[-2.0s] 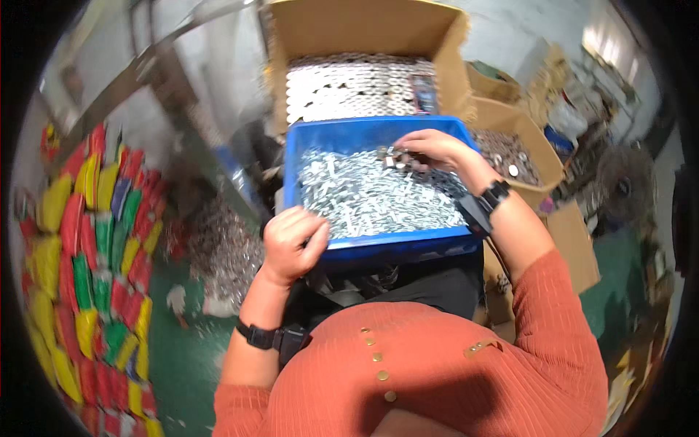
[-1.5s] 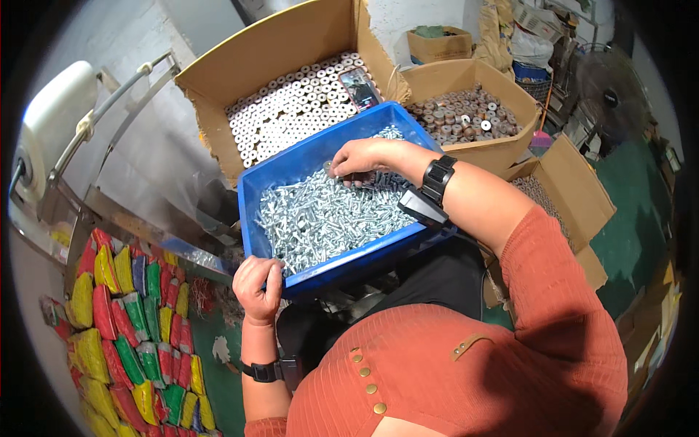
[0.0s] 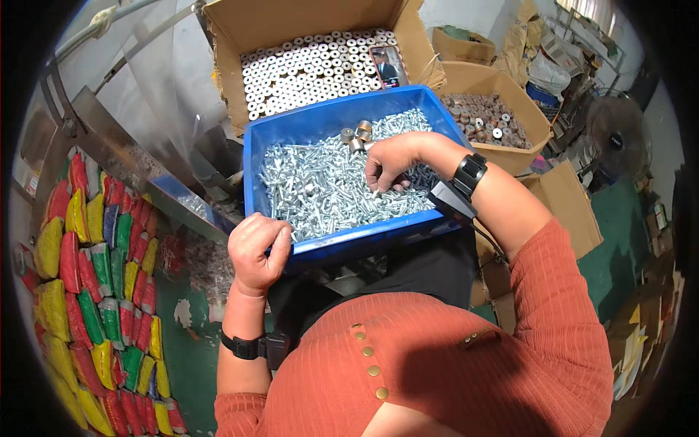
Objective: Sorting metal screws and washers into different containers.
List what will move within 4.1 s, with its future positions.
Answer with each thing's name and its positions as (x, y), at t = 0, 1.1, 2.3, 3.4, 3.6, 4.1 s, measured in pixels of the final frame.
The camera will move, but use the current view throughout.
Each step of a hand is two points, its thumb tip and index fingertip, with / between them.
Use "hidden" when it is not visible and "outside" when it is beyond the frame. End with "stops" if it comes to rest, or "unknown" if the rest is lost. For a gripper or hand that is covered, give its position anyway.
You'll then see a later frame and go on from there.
handful of round metal spacers: (399, 182) (331, 125) hidden hidden hidden hidden
left hand: (285, 227)/(286, 230) (304, 231)/(293, 238) (274, 235)/(273, 238) (280, 246)/(279, 246) (280, 243)/(280, 244) (285, 238)/(286, 240)
right hand: (381, 190)/(378, 191) (301, 122)/(308, 126) (492, 226)/(492, 227) (490, 153)/(497, 155) (487, 151)/(497, 151) (479, 71)/(474, 78)

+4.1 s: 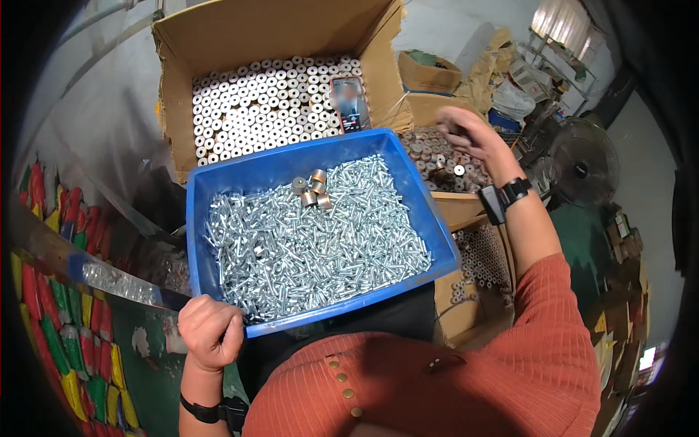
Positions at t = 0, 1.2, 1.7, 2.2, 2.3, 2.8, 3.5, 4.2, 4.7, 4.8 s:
handful of round metal spacers: (455, 134) (316, 165) (342, 181) (364, 195) (369, 197) (373, 197) (272, 189) (291, 192) (274, 183) (278, 200)
right hand: (448, 116)/(441, 123) (292, 160)/(301, 161) (350, 204)/(339, 188) (350, 196)/(350, 196) (354, 197)/(353, 197) (360, 199)/(359, 197) (277, 208)/(274, 191) (287, 211)/(297, 194) (267, 205)/(284, 195) (273, 217)/(294, 202)

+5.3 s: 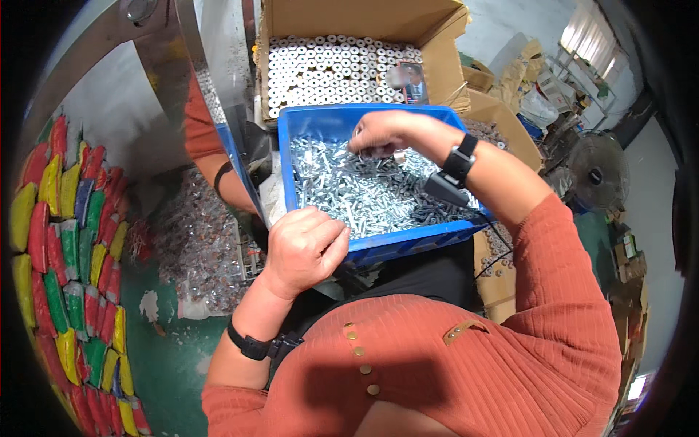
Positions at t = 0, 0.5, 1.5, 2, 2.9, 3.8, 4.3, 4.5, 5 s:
handful of round metal spacers: hidden hidden hidden hidden (458, 123) (438, 139) (427, 148) (404, 160) (415, 167)
left hand: (341, 230)/(337, 232) (335, 234)/(332, 236) (305, 234)/(302, 239) (320, 233)/(316, 238) (328, 235)/(328, 237) (356, 225)/(341, 233) (349, 224)/(341, 226) (334, 228)/(332, 230) (328, 228)/(327, 231)
right hand: (341, 153)/(357, 157) (294, 98)/(290, 102) (472, 267)/(471, 264) (486, 150)/(481, 146) (456, 114)/(447, 115) (292, 88)/(296, 97) (423, 161)/(415, 151) (410, 181)/(395, 167) (400, 170)/(397, 168)

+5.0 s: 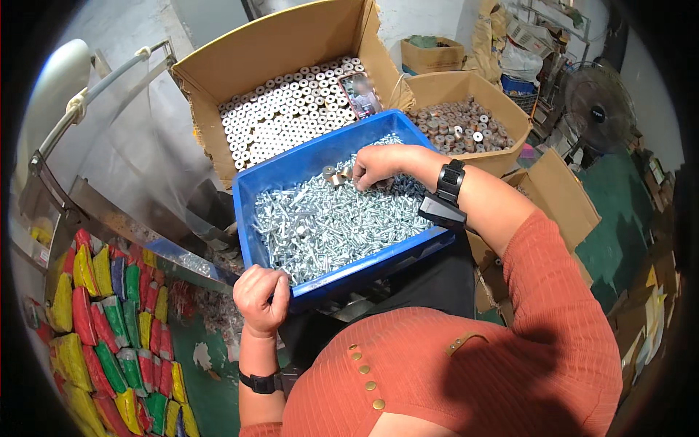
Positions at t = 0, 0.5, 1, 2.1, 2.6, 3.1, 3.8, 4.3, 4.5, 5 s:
handful of round metal spacers: (380, 182) (333, 174) hidden hidden hidden hidden hidden hidden hidden hidden
handful of round metal spacers: hidden hidden hidden hidden hidden hidden hidden hidden (487, 122) (341, 172)
left hand: (284, 275)/(284, 278) (289, 276)/(288, 279) (304, 273)/(296, 279) (274, 277)/(279, 278) (268, 282)/(272, 285) (276, 285)/(277, 289) (281, 285)/(281, 287) (282, 282)/(283, 283) (285, 283)/(286, 283) (292, 277)/(290, 278)
right hand: (364, 191)/(362, 190) (308, 175)/(307, 180) (296, 169)/(296, 164) (516, 189)/(515, 193) (500, 237)/(500, 237) (508, 226)/(508, 225) (493, 149)/(492, 147) (495, 149)/(497, 147) (488, 124)/(486, 127) (345, 181)/(350, 166)

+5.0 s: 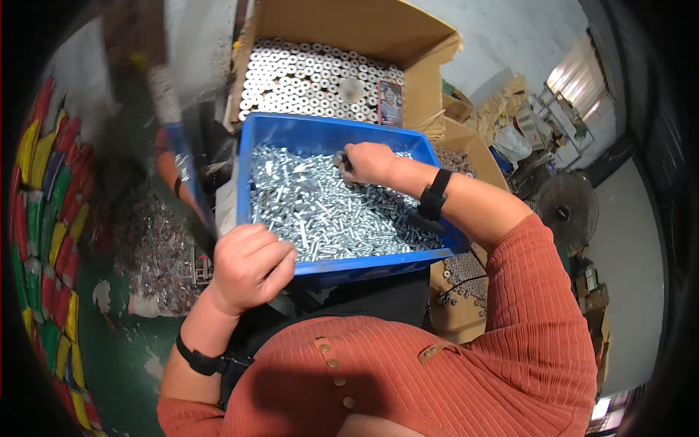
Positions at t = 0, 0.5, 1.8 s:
handful of round metal spacers: (344, 164) (265, 122) hidden
left hand: (290, 252)/(287, 252) (293, 251)/(289, 253) (274, 243)/(273, 247)
right hand: (345, 174)/(354, 162) (239, 119)/(255, 130) (360, 152)/(363, 158)

